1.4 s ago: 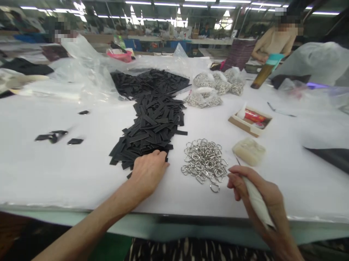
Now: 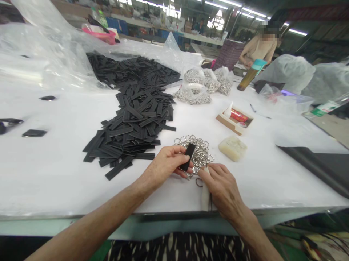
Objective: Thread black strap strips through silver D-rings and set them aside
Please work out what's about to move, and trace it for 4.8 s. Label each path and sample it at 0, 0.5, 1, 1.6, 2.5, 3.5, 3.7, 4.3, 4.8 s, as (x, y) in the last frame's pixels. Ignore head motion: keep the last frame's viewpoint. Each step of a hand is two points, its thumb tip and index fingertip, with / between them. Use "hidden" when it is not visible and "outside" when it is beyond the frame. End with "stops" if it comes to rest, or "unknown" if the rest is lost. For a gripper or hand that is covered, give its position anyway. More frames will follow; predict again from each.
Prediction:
white wrapped tool with metal tip: (206, 190) (223, 171) (201, 175) (210, 184) (202, 182) (209, 167) (208, 166) (208, 167) (204, 168)
black strap strip: (188, 157) (191, 165) (189, 166) (189, 159) (187, 154) (190, 152) (189, 152) stops
silver D-ring: hidden (208, 156) (196, 154) (190, 157) (188, 160) hidden hidden hidden hidden
left hand: (191, 158)/(193, 159) (194, 166)/(196, 167) (193, 167)/(196, 169) (191, 160)/(194, 152) (193, 155)/(191, 162) (195, 158)/(196, 163) (194, 158)/(195, 164) (195, 159)/(197, 162) (193, 158)/(193, 162)
right hand: (203, 174)/(200, 180) (213, 158)/(213, 157) (204, 160)/(197, 161) (205, 166)/(201, 169) (194, 163)/(197, 164) (194, 153)/(201, 154) (193, 153)/(200, 154) (193, 155)/(199, 156) (193, 153)/(197, 157)

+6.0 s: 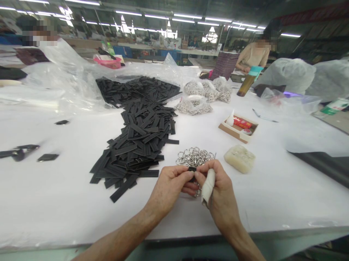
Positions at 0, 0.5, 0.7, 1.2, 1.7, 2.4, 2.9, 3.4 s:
white wrapped tool with metal tip: (208, 186) (248, 191) (282, 197) (310, 176) (283, 165) (273, 171) (253, 167) (241, 159)
black strap strip: (192, 171) (190, 172) (190, 173) (209, 168) (210, 169) (202, 175) (203, 177) (202, 180)
left hand: (196, 174)/(197, 181) (195, 170)/(196, 178) (195, 170)/(196, 178) (200, 171)/(200, 179) (202, 172)/(202, 180) (204, 177)/(206, 184) (206, 180)/(209, 188) (204, 181)/(206, 192)
right hand: (197, 171)/(201, 174) (221, 173)/(225, 176) (248, 177)/(242, 169) (271, 155)/(273, 171) (260, 153)/(263, 165) (247, 159)/(250, 173) (225, 159)/(229, 173) (216, 158)/(222, 171)

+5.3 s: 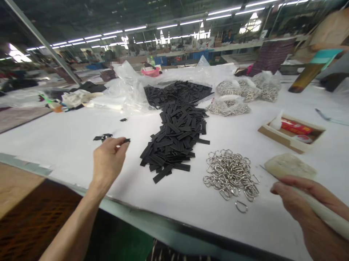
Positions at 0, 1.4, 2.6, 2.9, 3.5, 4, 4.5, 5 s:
white wrapped tool with metal tip: (316, 209) (245, 213) (243, 197) (248, 199) (247, 200) (229, 196) (241, 197) (248, 182)
black strap strip: (126, 141) (109, 144) stops
black strap strip: hidden (223, 176) (228, 181) (227, 177) (226, 175) (223, 169) (223, 165) (228, 165)
silver D-ring: hidden hidden (237, 169) (236, 165) (227, 171) (224, 167) (226, 172) hidden
left hand: (129, 142)/(128, 141) (224, 175)/(224, 178) (232, 181)/(232, 162) (232, 178)/(232, 162) (231, 176)/(231, 166) (225, 172)/(224, 165) (230, 168)/(226, 172) (235, 172)/(233, 175)
right hand: (277, 186)/(278, 183) (255, 214)/(244, 204) (245, 180)/(240, 180) (245, 182)/(242, 179) (240, 180)/(239, 179) (238, 182)/(227, 187) (232, 176)/(238, 178) (232, 170)/(241, 173)

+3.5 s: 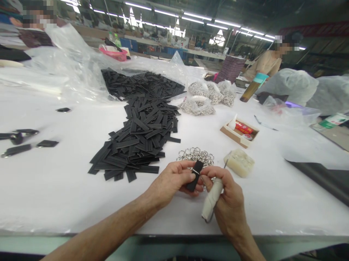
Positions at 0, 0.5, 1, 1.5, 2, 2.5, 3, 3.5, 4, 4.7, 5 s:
white wrapped tool with metal tip: (213, 198) (197, 197) (207, 197) (214, 180) (212, 180) (214, 181) (212, 180) (212, 183) stops
black strap strip: (195, 175) (193, 170) (192, 166) (197, 166) (195, 166) (196, 168) (195, 171) stops
left hand: (199, 177)/(199, 166) (194, 173)/(193, 166) (199, 168)/(195, 173) (203, 172)/(202, 176) (200, 171)/(203, 173) (198, 173)/(196, 185) (201, 179)/(204, 179) (200, 178)/(201, 181) stops
right hand: (207, 179)/(206, 179) (206, 182)/(195, 189) (200, 176)/(205, 178) (201, 170)/(208, 172) (202, 166)/(206, 167) (202, 167)/(207, 169) (200, 170)/(205, 172) (200, 171)/(204, 174) stops

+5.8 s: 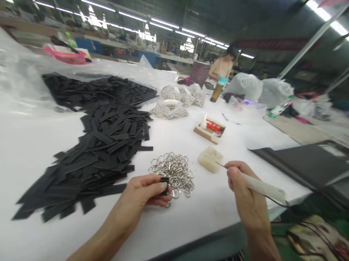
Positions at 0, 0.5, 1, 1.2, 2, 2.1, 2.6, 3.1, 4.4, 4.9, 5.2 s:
white wrapped tool with metal tip: (260, 187) (248, 168) (251, 170) (258, 178) (216, 172) (215, 172) (205, 160) (230, 167) (237, 203) (227, 215) (219, 223)
black strap strip: (164, 185) (164, 186) (167, 188) (174, 188) (177, 189) (178, 190) (176, 192) (175, 192) (25, 174) outside outside
left hand: (172, 184)/(172, 186) (176, 184)/(175, 187) (175, 185)/(176, 188) (176, 189)/(178, 191) (176, 195)/(181, 193) (176, 195)/(181, 194) (176, 196)/(179, 201) (174, 194)/(176, 199) outside (54, 220)/(54, 199) (87, 217)/(83, 194)
right hand: (232, 167)/(228, 172) (228, 157)/(232, 166) (229, 158)/(233, 167) (224, 164)/(229, 174) (192, 170)/(198, 179) (191, 170)/(197, 179) (182, 164)/(191, 177) (204, 162)/(210, 173) (212, 191)/(217, 183) unknown

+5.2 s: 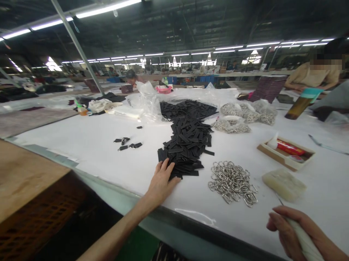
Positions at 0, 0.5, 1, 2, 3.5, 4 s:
white wrapped tool with metal tip: (286, 226) (268, 227) (274, 221) (285, 206) (291, 206) (284, 205)
black strap strip: hidden (200, 164) (202, 163) (241, 197) (246, 189) (251, 190)
left hand: (177, 176)/(175, 163) (191, 172)/(197, 175) (194, 165)/(197, 170) (247, 197)/(249, 199) (238, 192)/(245, 197) (242, 192)/(251, 195)

